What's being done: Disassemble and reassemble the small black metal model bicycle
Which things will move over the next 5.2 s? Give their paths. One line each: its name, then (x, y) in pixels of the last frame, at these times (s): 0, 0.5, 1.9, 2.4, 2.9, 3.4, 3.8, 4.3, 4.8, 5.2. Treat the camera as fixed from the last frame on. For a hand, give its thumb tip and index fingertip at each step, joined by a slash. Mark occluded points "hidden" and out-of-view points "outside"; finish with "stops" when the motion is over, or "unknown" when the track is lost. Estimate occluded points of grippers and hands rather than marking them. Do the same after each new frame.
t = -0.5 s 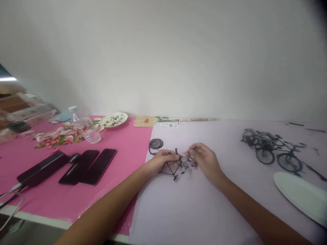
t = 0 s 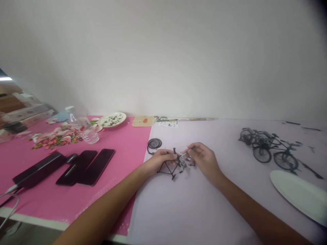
right hand: (188, 149)/(189, 149) (187, 150)/(189, 151) (187, 150)/(188, 151) (187, 151)/(188, 153) (186, 153)/(189, 155) stops

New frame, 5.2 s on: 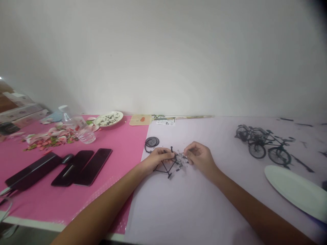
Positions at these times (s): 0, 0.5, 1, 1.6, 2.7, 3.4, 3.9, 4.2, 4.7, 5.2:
black model bicycle frame: (166, 165) (166, 165) (166, 165) (172, 154) (170, 148) (170, 149) (168, 148) (169, 149) (169, 153) (150, 138)
small silver screwdriver: (183, 153) (182, 154) (195, 147) (196, 148) (197, 152) (196, 151) (193, 151) (196, 150) (196, 151) (201, 146)
left hand: (175, 155)/(174, 158) (175, 155)/(173, 159) (175, 153)/(175, 156) (174, 155)/(179, 150) (169, 150)/(167, 140) (176, 157)/(169, 142) (173, 154)/(167, 143) (173, 152)/(170, 148) (175, 155)/(177, 155) (156, 140)/(153, 137)
right hand: (183, 151)/(188, 153) (184, 149)/(191, 153) (195, 139)/(192, 151) (182, 149)/(194, 150) (187, 150)/(196, 155) (185, 150)/(192, 154) (179, 154)/(191, 155) (182, 150)/(193, 153) (183, 151)/(194, 155) (191, 143)/(197, 148)

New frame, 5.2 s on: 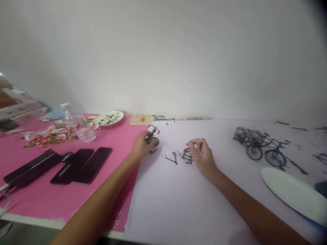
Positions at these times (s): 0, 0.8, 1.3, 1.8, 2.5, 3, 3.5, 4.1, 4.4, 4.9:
black model bicycle frame: (150, 137) (155, 139) (163, 146) (168, 151) (161, 142) (161, 142) (161, 142) (165, 145) stops
small silver screwdriver: (200, 146) (194, 148) (193, 151) (191, 155) (199, 147) (201, 147) (201, 147) (199, 148) (198, 148) (202, 144)
black spoked model wheel: (154, 142) (157, 141) (167, 144) (173, 151) (180, 146) (181, 145) (181, 145) (179, 147) stops
left hand: (157, 140)/(153, 137) (161, 146)/(156, 137) (170, 152)/(166, 140) (176, 161)/(172, 146) (171, 145)/(169, 146) (172, 145)/(171, 145) (170, 144)/(170, 144) (175, 150)/(173, 151) stops
right hand: (190, 144)/(197, 149) (184, 148)/(192, 152) (182, 152)/(190, 154) (183, 154)/(190, 157) (185, 146)/(196, 149) (186, 145)/(198, 148) (186, 145)/(198, 148) (183, 147)/(195, 150) (183, 148)/(195, 150) (197, 140)/(195, 147)

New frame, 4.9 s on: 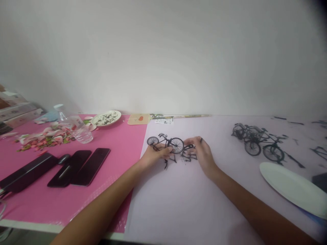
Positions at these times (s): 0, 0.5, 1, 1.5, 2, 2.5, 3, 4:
black model bicycle frame: (163, 144) (155, 138) (155, 138) (156, 139) (157, 138) (159, 140) (158, 140) (165, 145)
black spoked model wheel: (176, 146) (168, 138) (168, 137) (169, 138) (170, 137) (172, 140) (171, 139) (177, 144)
left hand: (173, 148)/(170, 150) (166, 140)/(164, 142) (166, 140)/(164, 143) (168, 140)/(165, 143) (168, 140)/(166, 143) (170, 142)/(168, 143) (170, 142)/(167, 144) (175, 146)/(175, 150)
right hand: (195, 137)/(194, 145) (198, 140)/(199, 144) (186, 151)/(180, 149) (182, 154)/(174, 154) (183, 147)/(182, 148) (184, 146)/(186, 138) (184, 145)/(186, 138) (178, 153)/(178, 148)

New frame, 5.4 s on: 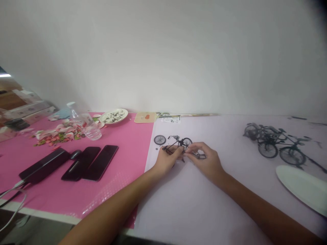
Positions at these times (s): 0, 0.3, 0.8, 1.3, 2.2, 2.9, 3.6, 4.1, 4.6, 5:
black model bicycle frame: (174, 145) (174, 145) (174, 145) (171, 141) (172, 144) (174, 145) (172, 144) (172, 144) (171, 142) (163, 139)
black spoked model wheel: (186, 144) (187, 144) (187, 144) (184, 141) (186, 144) (188, 146) (188, 145) (187, 145) (186, 144) (175, 136)
left hand: (184, 147)/(184, 152) (186, 150)/(184, 155) (186, 150)/(185, 153) (181, 145)/(180, 146) (184, 148)/(183, 150) (188, 153)/(185, 154) (187, 150)/(183, 149) (185, 150)/(183, 149) (184, 148)/(181, 150) (176, 141)/(172, 145)
right hand: (186, 152)/(190, 148) (186, 152)/(190, 147) (187, 151)/(190, 147) (188, 149)/(190, 147) (192, 147)/(191, 150) (192, 147)/(191, 147) (191, 146)/(189, 137) (190, 146)/(190, 137) (192, 145)/(193, 137) (189, 149)/(187, 146)

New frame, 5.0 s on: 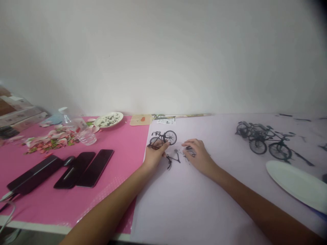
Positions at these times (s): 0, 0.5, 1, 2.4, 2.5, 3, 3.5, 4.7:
black model bicycle frame: (158, 140) (159, 140) (160, 141) (156, 138) (157, 139) (163, 144) (164, 144) (168, 147)
black spoked model wheel: (170, 137) (171, 139) (171, 139) (166, 135) (168, 137) (175, 141) (176, 142) (181, 145)
left hand: (171, 142)/(167, 146) (171, 143)/(168, 145) (171, 143)/(168, 145) (167, 140)/(165, 140) (169, 141)/(166, 142) (175, 146)/(172, 146) (177, 147)/(173, 148) (180, 151)/(177, 152)
right hand: (184, 149)/(182, 146) (182, 154)/(178, 150) (187, 150)/(182, 150) (195, 161)/(193, 159) (194, 160)/(193, 159) (192, 161)/(192, 160) (191, 160)/(192, 163) (187, 147)/(183, 146)

